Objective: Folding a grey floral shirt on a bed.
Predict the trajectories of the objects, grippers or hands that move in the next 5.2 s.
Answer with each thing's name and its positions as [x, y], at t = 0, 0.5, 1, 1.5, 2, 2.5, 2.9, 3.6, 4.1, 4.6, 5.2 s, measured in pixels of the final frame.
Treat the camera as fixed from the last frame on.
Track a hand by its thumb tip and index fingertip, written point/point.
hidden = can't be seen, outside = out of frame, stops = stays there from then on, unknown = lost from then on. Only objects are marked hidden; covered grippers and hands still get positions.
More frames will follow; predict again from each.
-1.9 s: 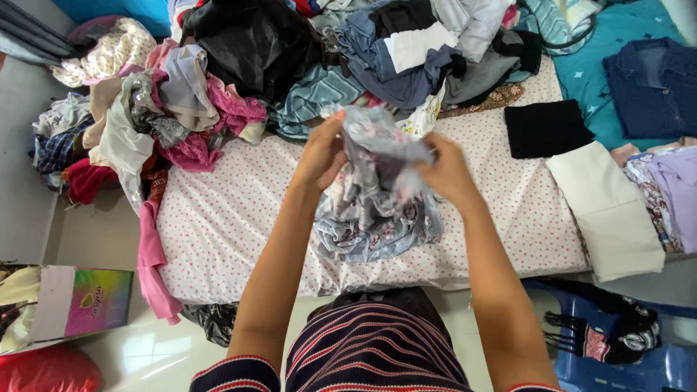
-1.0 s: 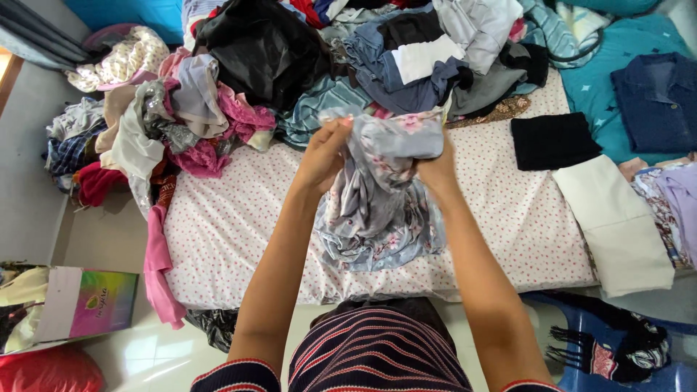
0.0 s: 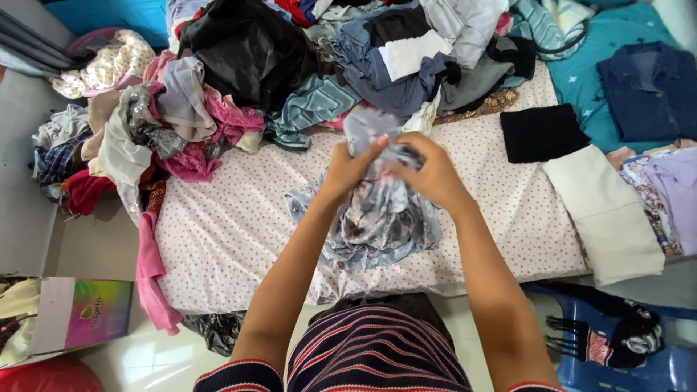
grey floral shirt: [372, 205] [374, 203] [373, 193] [364, 202] [375, 215] [373, 229] [370, 249] [377, 242] stops
left hand: [380, 144]/[379, 155] [356, 149]/[358, 127] [342, 146]/[353, 136] [302, 141]/[295, 149] [321, 177]/[324, 180] [364, 216]/[361, 206] [377, 216]/[364, 205] [362, 183]/[363, 186] [370, 192]/[367, 206] [362, 191]/[364, 195] [359, 198]/[363, 201]
right hand: [392, 163]/[398, 138] [385, 171]/[389, 155] [386, 157]/[388, 156] [412, 152]/[416, 140] [438, 162]/[433, 157] [436, 236]/[440, 234] [404, 215]/[400, 196] [437, 203]/[440, 198] [419, 215]/[419, 218] [463, 229]/[467, 220] [408, 216]/[409, 202]

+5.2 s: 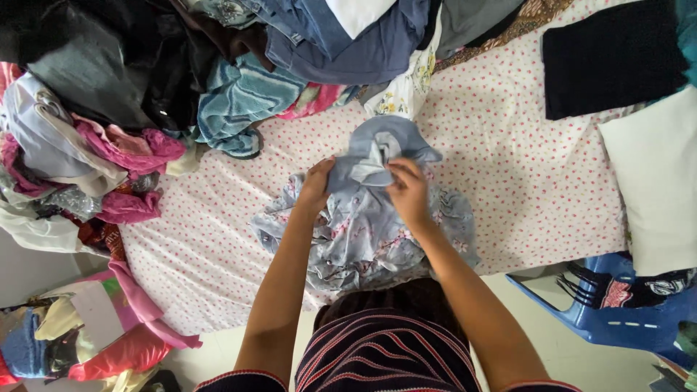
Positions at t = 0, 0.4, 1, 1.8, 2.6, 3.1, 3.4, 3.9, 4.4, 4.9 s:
grey floral shirt: [365, 216] [365, 215] [359, 214] [317, 221] outside outside outside outside outside outside
left hand: [332, 160]/[339, 161] [340, 162]/[349, 163] [338, 170]/[332, 171] [199, 167]/[233, 160] outside outside outside outside outside outside
right hand: [391, 178]/[388, 162] [407, 204]/[407, 203] [416, 199]/[420, 195] [407, 212]/[396, 196] outside outside outside outside outside outside

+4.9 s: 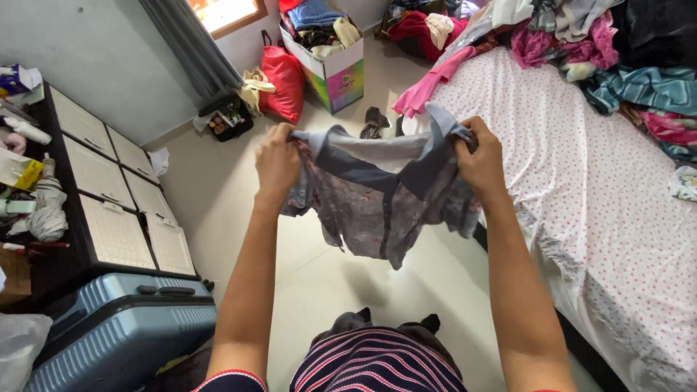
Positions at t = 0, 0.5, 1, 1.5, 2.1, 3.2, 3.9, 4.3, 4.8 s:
grey floral shirt: [381, 191] [398, 203] [416, 186] [444, 183] [451, 184] [441, 199] [448, 193] [441, 190] [441, 201]
left hand: [291, 142]/[294, 131] [321, 151]/[314, 145] [343, 119]/[338, 122] [423, 135]/[395, 111] [423, 105]/[427, 112] [405, 107]/[409, 110] [385, 109]/[388, 100] [397, 98]/[399, 84] [386, 103]/[393, 88]
right hand: [457, 138]/[458, 132] [485, 156]/[479, 146] [508, 158]/[512, 160] [477, 195]/[526, 168] [461, 192]/[507, 155] [529, 169]/[526, 167] [576, 160]/[586, 153] [560, 167]/[554, 153] [586, 187]/[590, 177]

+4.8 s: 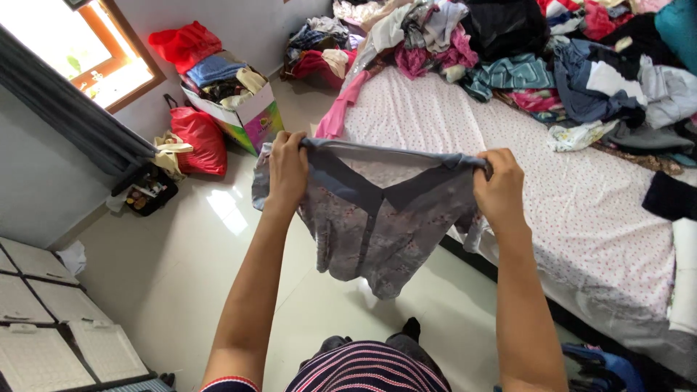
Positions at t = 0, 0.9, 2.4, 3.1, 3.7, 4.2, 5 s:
grey floral shirt: [379, 216] [567, 276] [615, 275] [578, 248] [526, 273] [508, 262] [555, 284]
left hand: [302, 148]/[304, 133] [573, 168]/[579, 169] [553, 146]/[562, 149] [474, 175]/[480, 161] [479, 289]/[495, 272] [473, 282]/[478, 274] [615, 341]/[623, 335]
right hand: [480, 167]/[479, 158] outside/[684, 292] [532, 268]/[527, 268] [469, 236]/[473, 230] [516, 336]/[518, 336] outside outside

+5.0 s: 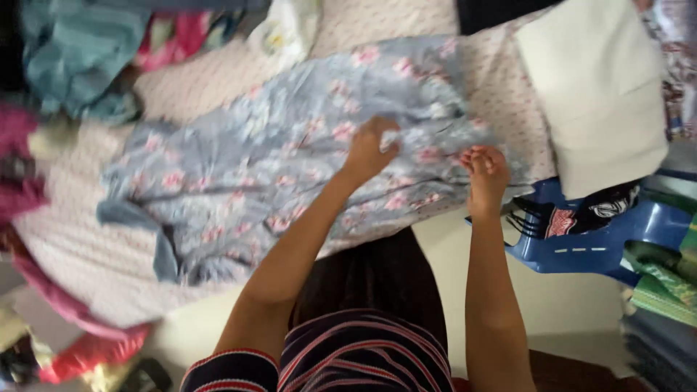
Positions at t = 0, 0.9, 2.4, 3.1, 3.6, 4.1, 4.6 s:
grey floral shirt: [316, 161] [384, 103] [329, 150] [295, 178] [280, 186] [299, 188] [298, 187]
left hand: [396, 146]/[396, 130] outside [438, 202]/[437, 186] [356, 223]/[348, 216] [228, 275]/[199, 268] [203, 271]/[186, 271] [188, 245]/[191, 241]
right hand: [473, 155]/[477, 152] [473, 86]/[473, 90] [503, 171]/[504, 154] [423, 192]/[418, 180] [326, 252]/[313, 238] [291, 260]/[276, 237] [224, 211]/[225, 209]

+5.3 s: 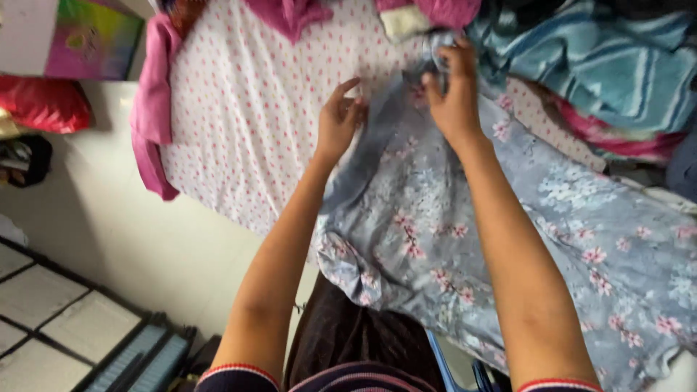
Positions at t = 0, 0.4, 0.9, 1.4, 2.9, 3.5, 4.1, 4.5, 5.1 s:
grey floral shirt: [512, 218] [512, 219] [515, 239] [533, 264] [516, 256] [526, 257] [548, 255] [559, 248] [534, 251]
left hand: [358, 98]/[360, 83] [347, 180]/[336, 177] [384, 236]/[387, 228] [423, 287]/[435, 275] [467, 329]/[479, 324] [407, 305]/[426, 282] [390, 146]/[388, 148] [411, 200]/[393, 160] [362, 261]/[356, 222]
right hand: [429, 75]/[441, 51] [359, 210]/[365, 207] [384, 260]/[388, 247] [457, 301]/[475, 292] [570, 388]/[576, 379] [603, 387]/[619, 383] [676, 373]/outside [507, 304]/[522, 292] [440, 244]/[457, 231]

